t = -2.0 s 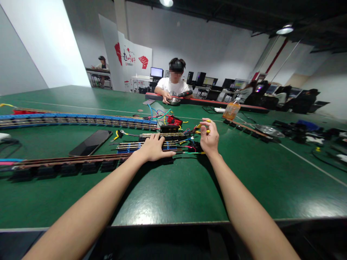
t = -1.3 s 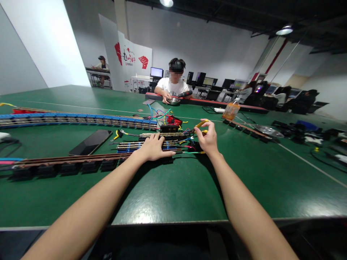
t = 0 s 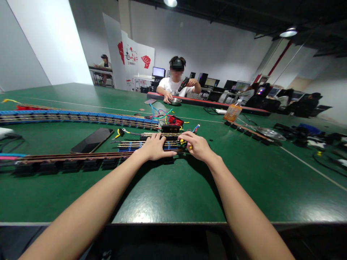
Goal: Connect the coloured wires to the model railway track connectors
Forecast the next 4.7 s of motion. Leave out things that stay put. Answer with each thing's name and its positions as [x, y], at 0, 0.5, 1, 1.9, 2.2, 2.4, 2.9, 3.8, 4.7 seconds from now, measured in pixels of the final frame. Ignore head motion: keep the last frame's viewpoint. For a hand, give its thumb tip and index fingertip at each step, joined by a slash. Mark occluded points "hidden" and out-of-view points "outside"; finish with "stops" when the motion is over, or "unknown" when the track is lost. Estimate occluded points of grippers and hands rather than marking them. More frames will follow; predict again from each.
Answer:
yellow-handled pliers: [185, 144] [190, 138] [204, 131] [205, 131] [207, 129] [204, 129] [193, 135] [185, 141] [202, 130]
right hand: [190, 144]/[178, 138] [190, 141]/[184, 132] [206, 129]/[208, 126] [209, 128]/[210, 125] [212, 127]/[215, 122] [207, 126]/[209, 122] [191, 135]/[189, 132] [188, 143]/[182, 139] [209, 123]/[204, 124]

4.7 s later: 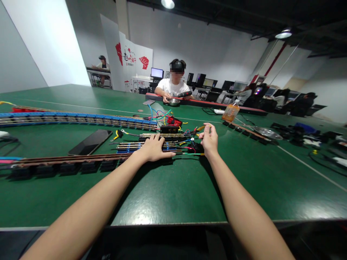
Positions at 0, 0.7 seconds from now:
right hand: [207, 123]/[203, 124] [216, 123]/[210, 126]

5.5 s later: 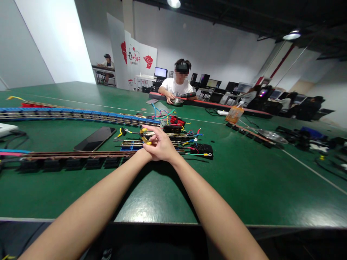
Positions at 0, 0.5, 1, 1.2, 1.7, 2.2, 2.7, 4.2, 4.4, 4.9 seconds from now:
yellow-handled pliers: [146, 135] [145, 136] [148, 134] [149, 134] [153, 131] [187, 125] [205, 135] [178, 159] [179, 159] [187, 152]
right hand: [145, 146]/[141, 127] [146, 146]/[137, 128] [148, 144]/[143, 124] [148, 143]/[147, 123] [153, 140]/[155, 121] [192, 131]/[203, 119] [215, 137]/[220, 128] [179, 162]/[166, 161] [180, 162]/[168, 159] [190, 155]/[180, 149]

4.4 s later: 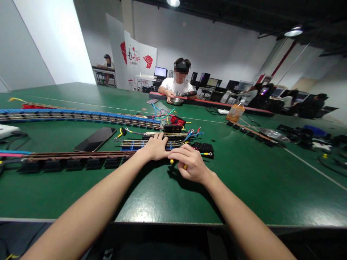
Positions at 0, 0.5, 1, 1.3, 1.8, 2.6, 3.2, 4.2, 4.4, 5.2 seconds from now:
yellow-handled pliers: [179, 159] [187, 152] [196, 142] [198, 140] [202, 140] [204, 142] [199, 142] [199, 142] [200, 142] [210, 155]
right hand: [180, 162]/[168, 159] [190, 155]/[180, 149] [196, 145]/[190, 135] [202, 141]/[201, 133] [209, 139]/[208, 133] [213, 136]/[207, 135] [205, 136]/[199, 132] [203, 135]/[205, 133] [204, 135]/[206, 134] [214, 157]/[217, 144]

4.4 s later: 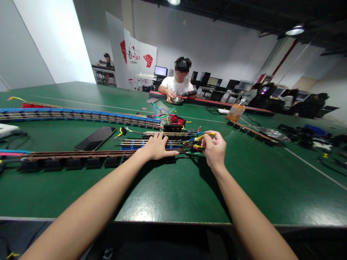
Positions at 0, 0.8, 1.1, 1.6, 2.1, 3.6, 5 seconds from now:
yellow-handled pliers: [200, 142] [210, 155] [210, 159] [205, 161] [202, 166] [214, 162] [205, 133]
right hand: [204, 134]/[206, 133] [214, 156]/[217, 143] [217, 161]/[220, 151] [208, 167]/[211, 155] [202, 171]/[198, 162] [225, 164]/[227, 154] [204, 131]/[202, 129]

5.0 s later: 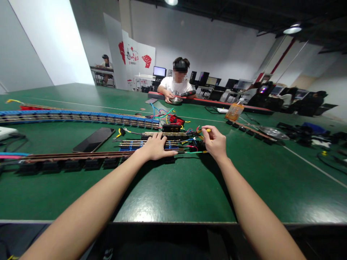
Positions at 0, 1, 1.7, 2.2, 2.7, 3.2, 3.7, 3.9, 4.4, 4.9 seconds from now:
yellow-handled pliers: [204, 133] [201, 134] [207, 135] [207, 133] [205, 132] [203, 131] [198, 134] [196, 137] [195, 137] [206, 133]
right hand: [202, 131]/[201, 129] [201, 132]/[199, 130] [220, 125]/[217, 131] [218, 125]/[215, 125] [211, 126]/[208, 125] [207, 126]/[202, 126] [196, 133]/[194, 132] [193, 137]/[191, 135] [193, 138]/[191, 134] [215, 123]/[208, 127]

